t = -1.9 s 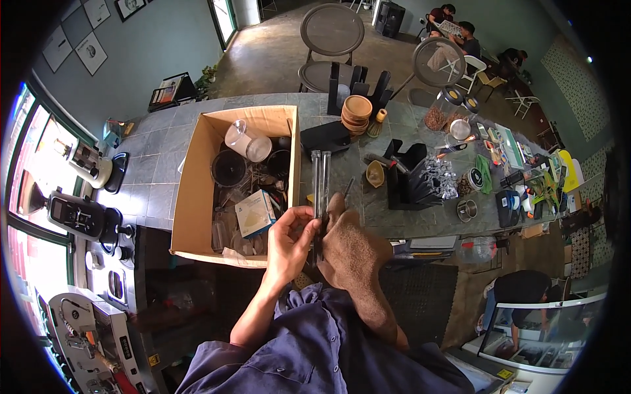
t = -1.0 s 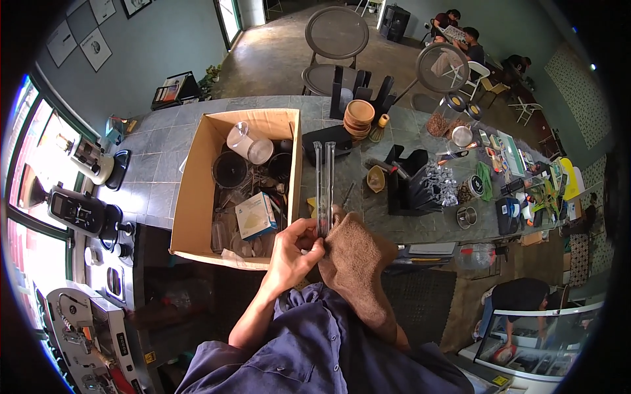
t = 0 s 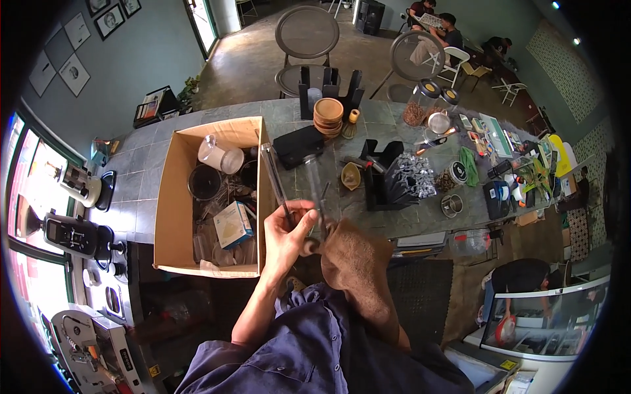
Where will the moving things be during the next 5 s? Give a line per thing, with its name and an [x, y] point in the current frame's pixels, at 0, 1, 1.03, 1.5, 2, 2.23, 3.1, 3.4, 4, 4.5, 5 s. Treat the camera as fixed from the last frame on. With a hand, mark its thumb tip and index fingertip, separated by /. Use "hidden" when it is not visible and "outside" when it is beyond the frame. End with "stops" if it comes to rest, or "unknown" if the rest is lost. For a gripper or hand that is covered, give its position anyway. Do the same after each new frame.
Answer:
brown cloth: [355, 262] [414, 264] [415, 263] [433, 250] [433, 253] [428, 255] [419, 250] [394, 274] [392, 271] [408, 256] [391, 286]
wrapped black straw: [279, 189] [401, 172] [402, 172] [408, 173] [406, 162] [406, 172] [403, 220] [386, 222] [372, 242] [369, 245] [366, 264]
left hand: [311, 213]/[310, 208] [410, 169]/[410, 166] [410, 170]/[410, 166] [404, 181]/[400, 177] [409, 177]/[407, 165] [404, 181]/[403, 176] [385, 245]/[386, 254] [364, 253]/[365, 253] [345, 276]/[346, 273] [343, 279]/[345, 279] [363, 263]/[359, 250]
right hand: [330, 247]/[342, 238] [396, 261]/[397, 258] [398, 259]/[398, 256] [410, 246]/[417, 246] [411, 250]/[418, 249] [411, 248]/[418, 248] [389, 227]/[401, 246] [363, 254]/[371, 251] [366, 256]/[371, 247] [398, 238]/[405, 239] [366, 270]/[372, 270]

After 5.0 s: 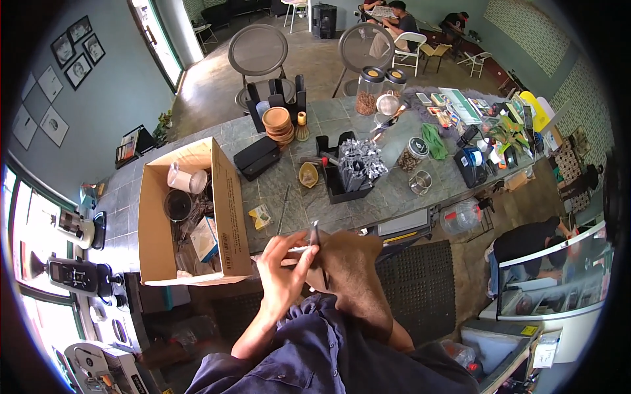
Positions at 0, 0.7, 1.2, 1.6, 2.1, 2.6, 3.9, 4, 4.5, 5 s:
brown cloth: [353, 270] [383, 265] [391, 249] [391, 245] [375, 250] [326, 282] [268, 302] [269, 302] [295, 272] [300, 270]
wrapped black straw: [318, 251] [327, 177] [344, 177] [341, 182] hidden hidden hidden hidden hidden hidden
wrapped black straw: hidden hidden hidden hidden hidden hidden [247, 249] [248, 249] [268, 266] [276, 264]
left hand: [313, 249]/[306, 238] [320, 171]/[320, 166] [347, 174]/[342, 172] [340, 182]/[337, 178] [327, 221]/[323, 198] [181, 233]/[179, 232] [240, 295]/[251, 308] [241, 296]/[252, 309] [257, 306]/[263, 315] [265, 305]/[271, 316]
right hand: [323, 258]/[330, 257] [361, 249]/[367, 253] [361, 244]/[381, 257] [359, 232]/[379, 250] [354, 259]/[344, 241] [291, 276]/[280, 273] [238, 302]/[234, 287] [239, 303]/[236, 287] [272, 270]/[259, 260] [291, 245]/[294, 252]

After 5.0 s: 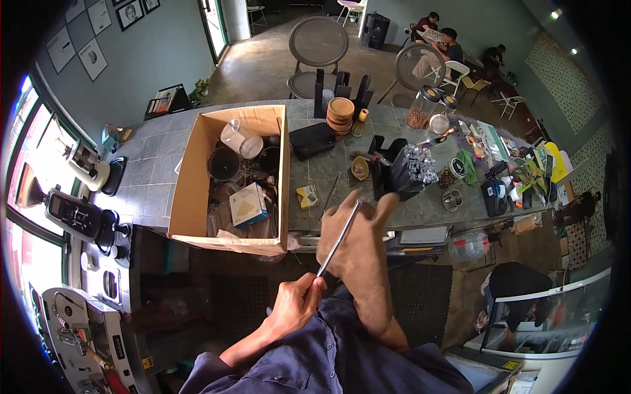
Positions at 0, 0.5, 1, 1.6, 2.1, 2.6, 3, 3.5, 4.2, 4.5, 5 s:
brown cloth: [359, 250] [372, 273] [422, 265] [429, 250] [430, 248] [416, 245] [385, 256] [366, 283] [360, 283] [362, 284] [355, 281]
wrapped black straw: [340, 239] [342, 246] [386, 169] [399, 179] hidden hidden hidden hidden hidden hidden hidden
left hand: [320, 279]/[319, 292] [343, 251]/[339, 243] [374, 159]/[375, 158] [400, 179]/[399, 175] [419, 191]/[397, 161] [377, 208]/[363, 173] [232, 183]/[228, 182] [235, 189]/[233, 185] [237, 181]/[238, 183] [228, 186]/[231, 191] [224, 194]/[224, 186]
right hand: [355, 225]/[358, 231] [339, 258]/[348, 253] [405, 258]/[406, 257] [407, 226]/[410, 240] [409, 234]/[416, 240] [400, 235]/[396, 223] [354, 236]/[345, 227] [333, 268]/[339, 253] [332, 272]/[331, 273] [333, 274]/[331, 272] [339, 262]/[335, 253]

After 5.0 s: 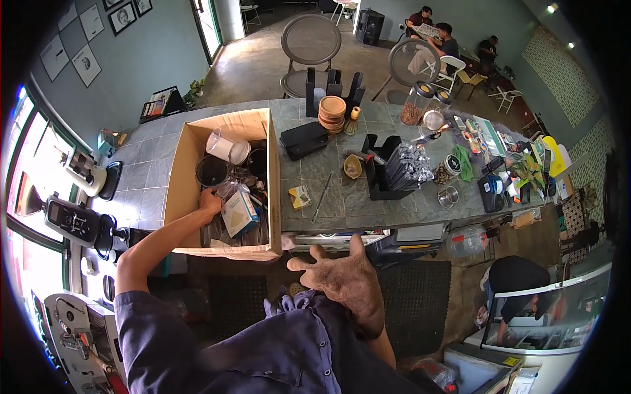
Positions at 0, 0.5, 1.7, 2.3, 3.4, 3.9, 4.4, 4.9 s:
brown cloth: [347, 282] [351, 281] [352, 282] [355, 280] [359, 277] [351, 276] [339, 281] [336, 289]
left hand: [217, 196]/[217, 189] [219, 198]/[219, 193] [226, 198]/[223, 195] [221, 197]/[218, 195] [222, 200]/[221, 197] [211, 221]/[208, 227] [231, 235]/[224, 243] [234, 226]/[230, 225]
right hand: [331, 263]/[327, 254] [324, 271]/[322, 271] [330, 268]/[327, 266] [333, 268]/[328, 264] [334, 270]/[328, 265] [326, 271]/[319, 266] [314, 275]/[305, 261] [302, 286]/[296, 279]

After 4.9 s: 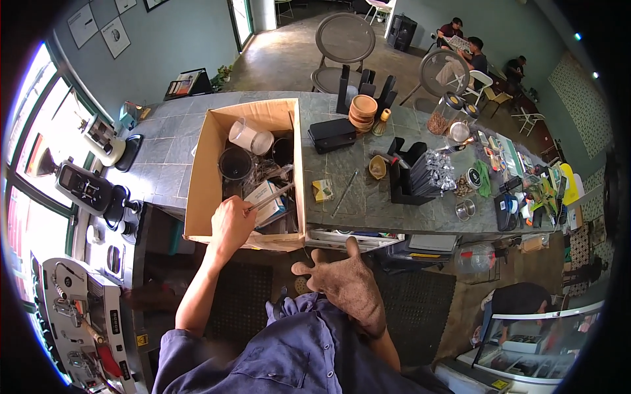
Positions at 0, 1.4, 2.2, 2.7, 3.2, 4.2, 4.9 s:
brown cloth: [349, 285] [342, 270] [340, 266] [327, 241] [325, 228] [389, 281] [374, 270]
wrapped black straw: [268, 198] [306, 219] [305, 228] [268, 218] [263, 193] stops
wrapped black straw: [271, 200] [315, 218] [316, 230] [303, 199] [283, 220] [367, 236] [378, 239]
left hand: [254, 210]/[249, 210] [315, 247]/[314, 250] [311, 252]/[309, 254] [273, 233]/[273, 235] [286, 245]/[285, 247] [365, 258]/[361, 261] [355, 265]/[351, 259]
right hand: [316, 278]/[310, 270] [310, 254]/[325, 244] [312, 250]/[317, 234] [300, 233]/[306, 205] [309, 227]/[302, 208] [363, 277]/[373, 259] [352, 258]/[371, 236]

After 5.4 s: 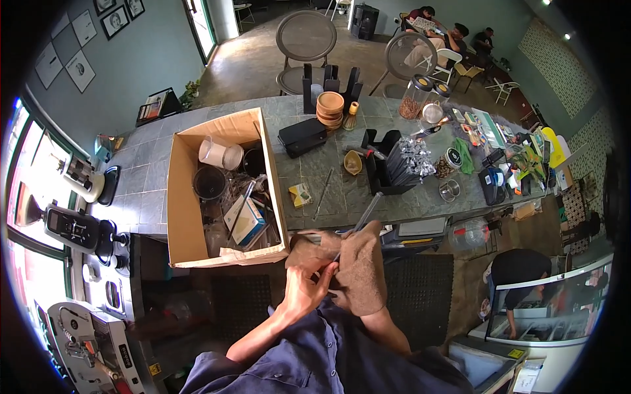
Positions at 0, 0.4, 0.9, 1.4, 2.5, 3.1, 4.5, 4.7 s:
brown cloth: [355, 266] [377, 238] [352, 275] [370, 247] [363, 267] [378, 239] [442, 210] [444, 203]
wrapped black straw: [357, 229] [359, 239] [358, 224] [357, 237] [357, 235] [347, 227] [389, 163] [395, 173]
left hand: [334, 265]/[331, 262] [334, 273]/[331, 272] [330, 266]/[327, 265] [332, 271]/[330, 273] [332, 272]/[330, 275] [327, 271]/[326, 272] [390, 165]/[388, 161] [393, 177]/[392, 171]
right hand: [336, 261]/[347, 242] [354, 239]/[374, 208] [325, 272]/[337, 263] [327, 249]/[322, 238] [336, 272]/[348, 257] [339, 240]/[357, 221] [423, 209]/[434, 209] [427, 204]/[437, 202]

